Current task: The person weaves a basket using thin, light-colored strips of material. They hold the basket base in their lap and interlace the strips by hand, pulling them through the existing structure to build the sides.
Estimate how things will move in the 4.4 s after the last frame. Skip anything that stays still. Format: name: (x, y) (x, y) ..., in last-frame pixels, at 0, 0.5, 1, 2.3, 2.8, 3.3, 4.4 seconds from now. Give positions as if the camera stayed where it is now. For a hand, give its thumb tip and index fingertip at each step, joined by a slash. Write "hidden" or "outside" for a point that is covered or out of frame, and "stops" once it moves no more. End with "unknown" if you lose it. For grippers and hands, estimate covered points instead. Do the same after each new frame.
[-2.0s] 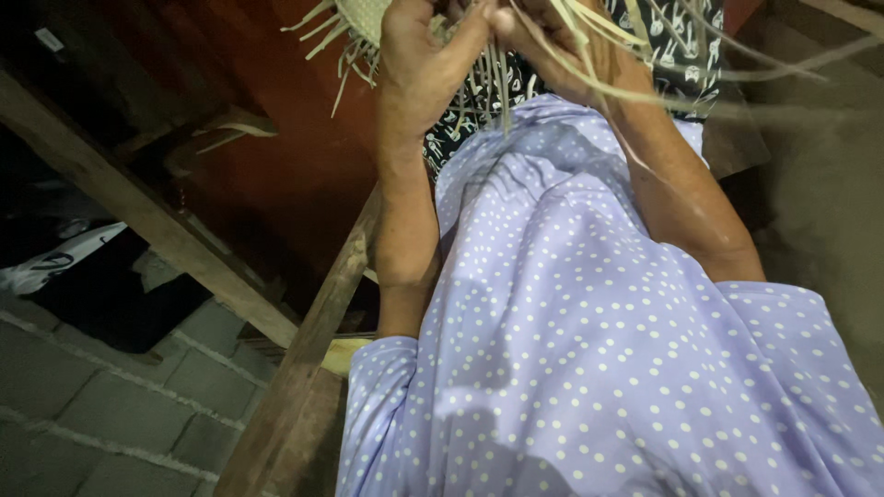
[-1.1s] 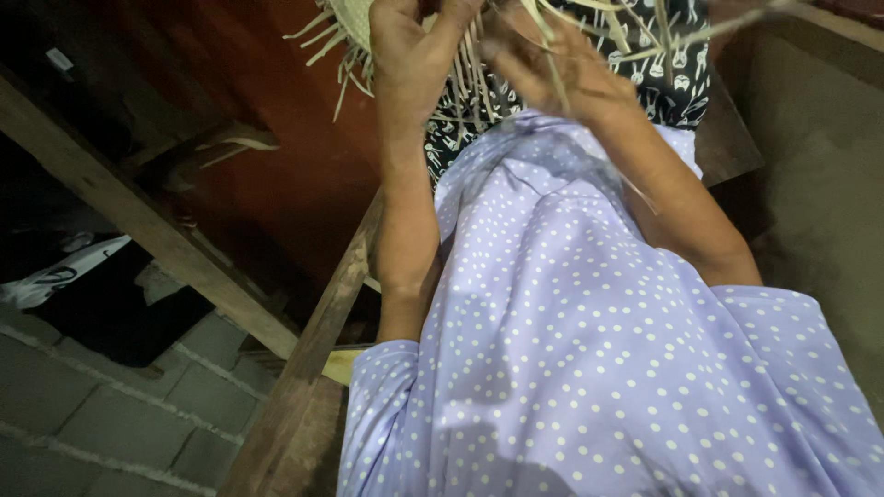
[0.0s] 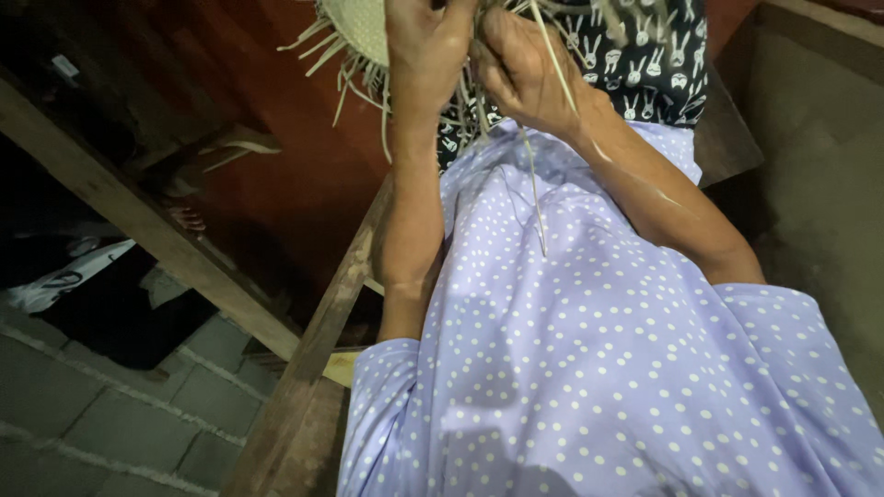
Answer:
left hand: outside outside/(465, 12) outside/(468, 13) unknown
right hand: (486, 42)/(499, 58) outside/(502, 11) (497, 20)/(491, 17) (506, 18)/(500, 27) (487, 22)/(491, 26) (523, 27)/(499, 25) outside

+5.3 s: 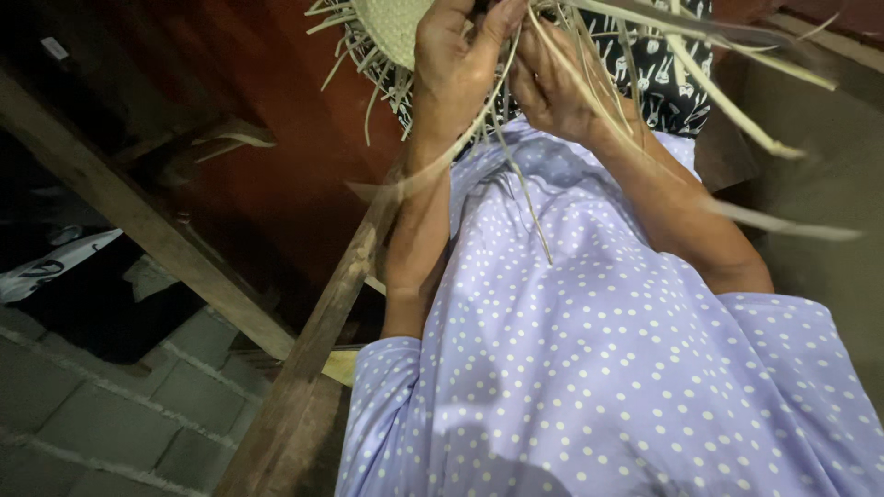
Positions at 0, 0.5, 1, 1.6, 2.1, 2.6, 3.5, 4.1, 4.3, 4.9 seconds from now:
partly woven straw basket: (412, 28) (409, 25) outside (408, 9) (409, 19) (394, 20) (391, 24) (397, 18) (392, 24) (393, 29)
left hand: (514, 3)/outside (503, 22)/(513, 6) (522, 5)/outside outside (514, 13)/(514, 14) (499, 5)/outside (489, 19)/(485, 16) (486, 14)/(491, 9) (487, 25)/(490, 10) (494, 48)/(491, 26)
right hand: (518, 60)/(505, 39) (510, 40)/(508, 21) (530, 42)/(516, 12) (513, 42)/outside (515, 42)/(516, 1) (596, 25)/outside (506, 34)/(477, 21) (498, 39)/(507, 61) (514, 38)/(520, 50) (493, 56)/(491, 46)

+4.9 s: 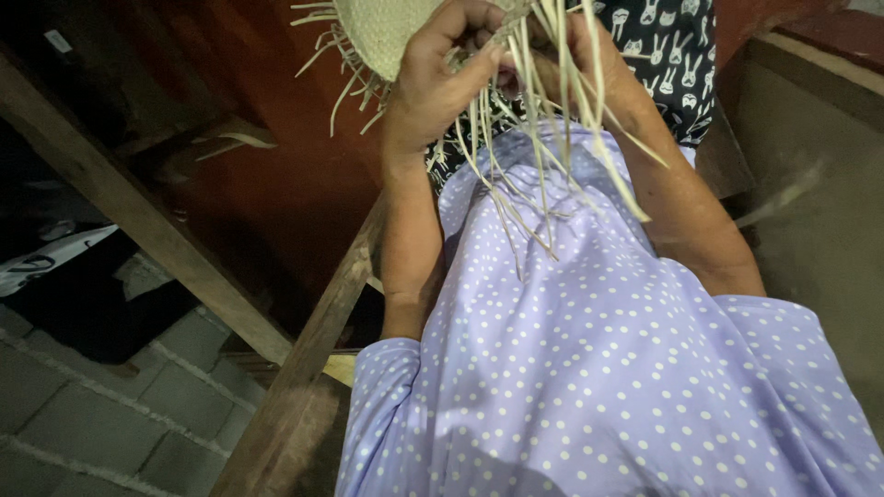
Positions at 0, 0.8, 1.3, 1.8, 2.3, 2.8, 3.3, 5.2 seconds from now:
partly woven straw basket: (406, 30) (405, 30) (408, 34) (405, 36) (408, 34) (405, 35) (402, 30) outside
left hand: (504, 51)/(503, 29) (503, 3)/outside (511, 36)/(520, 14) (504, 17)/(510, 37) outside/(507, 13) (503, 8)/(482, 50) (507, 16)/outside outside
right hand: (503, 60)/(501, 50) (510, 74)/(513, 72) (512, 59)/(507, 50) (514, 57)/(518, 73) (515, 52)/(523, 50) (518, 41)/(515, 46) (511, 50)/(510, 37) (501, 130)/(510, 137)

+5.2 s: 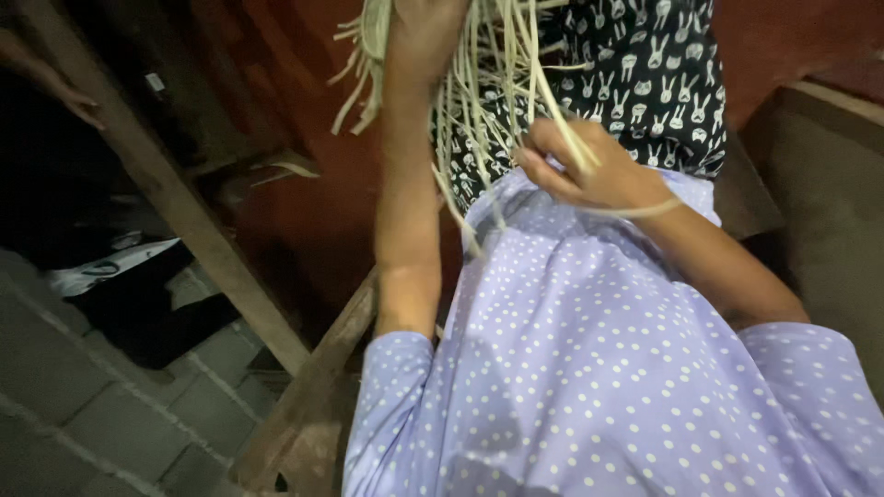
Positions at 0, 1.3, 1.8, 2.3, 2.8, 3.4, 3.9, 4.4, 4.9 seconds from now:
partly woven straw basket: (435, 34) outside outside outside outside outside (489, 2) outside outside
right hand: (519, 154)/(527, 162) (491, 92)/(490, 119) (686, 271)/(677, 268) unknown

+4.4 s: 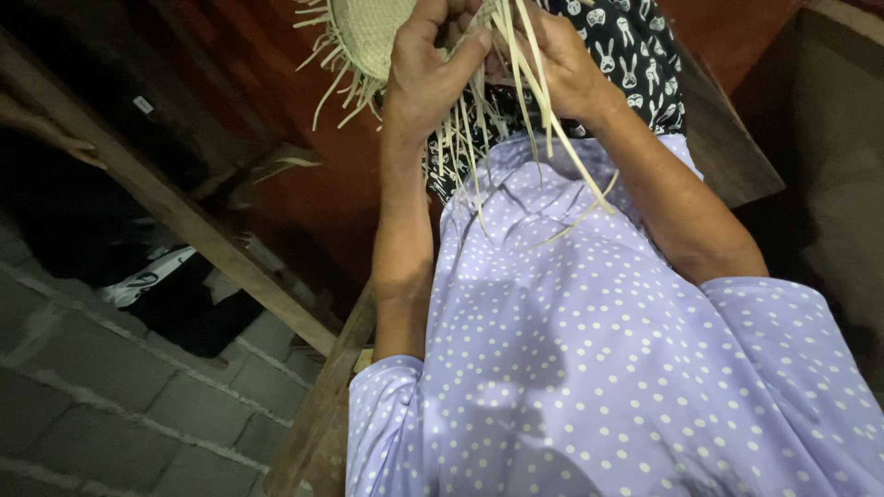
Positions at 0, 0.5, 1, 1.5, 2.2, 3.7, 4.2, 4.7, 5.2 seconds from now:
partly woven straw basket: (395, 28) (398, 25) (397, 29) (404, 35) (404, 46) (406, 49) (409, 52) stops
left hand: (484, 34)/(484, 10) (489, 20)/(487, 8) (493, 13)/(498, 2) (501, 39)/(499, 17) (490, 14)/(486, 31) (499, 14)/(491, 32) (504, 37)/(502, 35) (499, 23)/(497, 41) (469, 28)/(468, 69)
right hand: (495, 40)/(480, 40) (490, 43)/(492, 43) (491, 82)/(486, 80) (515, 45)/(509, 43) (491, 75)/(478, 72) (501, 65)/(500, 57) (510, 40)/(513, 51) (502, 61)/(510, 71) (507, 42)/(512, 59)

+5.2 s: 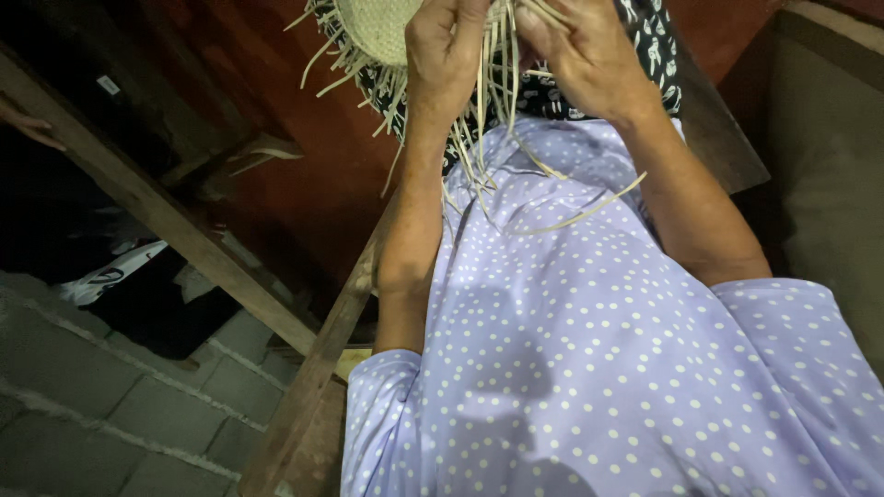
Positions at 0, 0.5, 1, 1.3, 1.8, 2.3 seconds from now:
left hand: outside/(473, 43) outside/(496, 15) (506, 3)/(483, 32) (504, 6)/(509, 24) outside (508, 7)/(492, 24)
right hand: (519, 13)/(523, 33) (526, 31)/(530, 32) (532, 18)/(522, 37) (508, 25)/(529, 30) (518, 30)/(513, 41) (559, 18)/(544, 35)

